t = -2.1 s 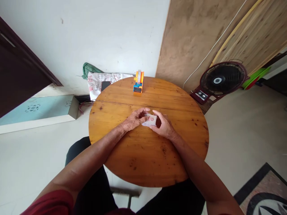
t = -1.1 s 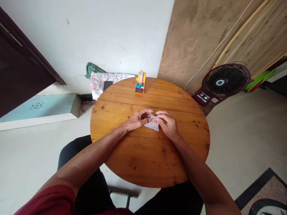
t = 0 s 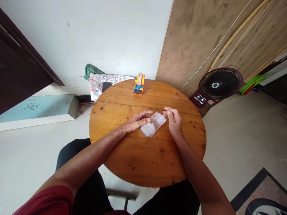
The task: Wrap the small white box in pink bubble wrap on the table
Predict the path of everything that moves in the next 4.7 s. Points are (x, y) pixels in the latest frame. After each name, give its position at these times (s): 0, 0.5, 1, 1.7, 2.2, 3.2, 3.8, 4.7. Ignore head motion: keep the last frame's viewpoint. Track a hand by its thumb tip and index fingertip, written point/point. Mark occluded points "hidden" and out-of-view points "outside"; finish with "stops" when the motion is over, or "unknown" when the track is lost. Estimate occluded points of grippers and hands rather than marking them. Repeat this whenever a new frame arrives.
pink bubble wrap sheet: (153, 124) (151, 127) (150, 115) (153, 115) (151, 118) (148, 115) (149, 115) (143, 118)
left hand: (152, 120)/(154, 113) (147, 114)/(151, 122) (145, 108)/(149, 111) (144, 111)/(143, 108) (140, 117)/(145, 114) (139, 116)/(143, 106) (139, 112)/(140, 106) (139, 164)/(141, 167)
right hand: (169, 112)/(167, 112) (172, 109)/(168, 109) (160, 119)/(156, 115) (165, 115)/(163, 116) (167, 114)/(166, 114) (152, 111)/(152, 108) (162, 113)/(160, 114) (163, 116)/(161, 116)

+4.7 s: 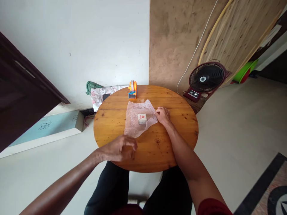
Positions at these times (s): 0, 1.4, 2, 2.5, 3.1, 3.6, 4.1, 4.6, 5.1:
small white box: (142, 118) (142, 118) (142, 118) (142, 118) (151, 114) (175, 115) stops
left hand: (134, 150)/(137, 152) (149, 109)/(150, 109) (155, 100)/(155, 104) (139, 104)/(144, 104) (139, 106)/(144, 103) (151, 126)/(152, 112) unknown
right hand: (156, 113)/(155, 114) (158, 114)/(158, 113) (151, 115)/(150, 115) (149, 120)/(143, 112) (150, 118)/(150, 112) (174, 116)/(178, 109) (143, 112)/(142, 110) (152, 112)/(153, 108) (152, 112)/(156, 106)

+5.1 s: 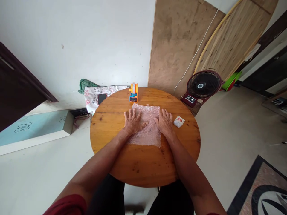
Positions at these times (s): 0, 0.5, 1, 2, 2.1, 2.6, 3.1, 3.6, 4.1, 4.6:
pink bubble wrap sheet: (146, 125) (146, 125) (144, 124) (142, 120) (140, 121) (145, 125) (144, 126) (146, 126) (146, 123) (145, 123)
left hand: (147, 123)/(140, 112) (146, 121)/(140, 112) (155, 138)/(156, 124) (152, 135)/(154, 128) (153, 136)/(155, 127) (149, 127)/(150, 119) (145, 124)/(142, 113) (149, 135)/(151, 122) (151, 139)/(154, 125) (151, 140)/(153, 126)
right hand: (155, 118)/(159, 111) (156, 119)/(158, 114) (156, 119)/(158, 113) (141, 125)/(139, 123) (143, 122)/(141, 118) (150, 117)/(149, 112) (151, 118)/(155, 112) (153, 118)/(156, 112) (155, 118)/(156, 113) (157, 117)/(157, 113)

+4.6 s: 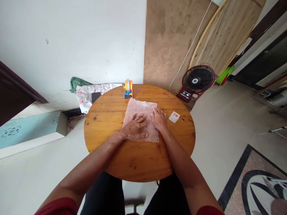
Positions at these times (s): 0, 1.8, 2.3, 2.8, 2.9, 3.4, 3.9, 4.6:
small white box: (174, 117) (141, 125) (148, 117) (143, 119) stops
left hand: (148, 136)/(150, 122) (146, 133)/(147, 125) (139, 117)/(143, 113) (134, 116)/(138, 112) (134, 116)/(138, 112) (135, 115)/(139, 113) (135, 115)/(139, 113) (135, 139)/(140, 131)
right hand: (153, 114)/(153, 109) (140, 127)/(137, 120) (148, 118)/(147, 114) (145, 124)/(143, 116) stops

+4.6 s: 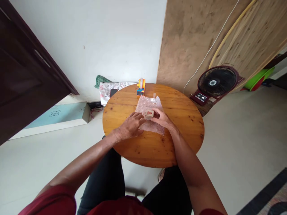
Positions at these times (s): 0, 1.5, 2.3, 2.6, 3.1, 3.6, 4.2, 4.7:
pink bubble wrap sheet: (150, 116) (150, 110) (147, 110) (148, 111) (149, 112) (150, 113) stops
left hand: (142, 129)/(147, 123) (147, 118)/(148, 117) (145, 116)/(146, 117) (145, 115)/(146, 116) (148, 114)/(145, 115) (152, 118)/(145, 115) (150, 117)/(147, 113) (148, 115)/(145, 113)
right hand: (151, 119)/(150, 109) (155, 113)/(154, 109) (150, 118)/(149, 113) (150, 118)/(148, 113) (153, 115)/(155, 116) (154, 118)/(157, 119) (155, 115)/(153, 112) (150, 117)/(148, 118)

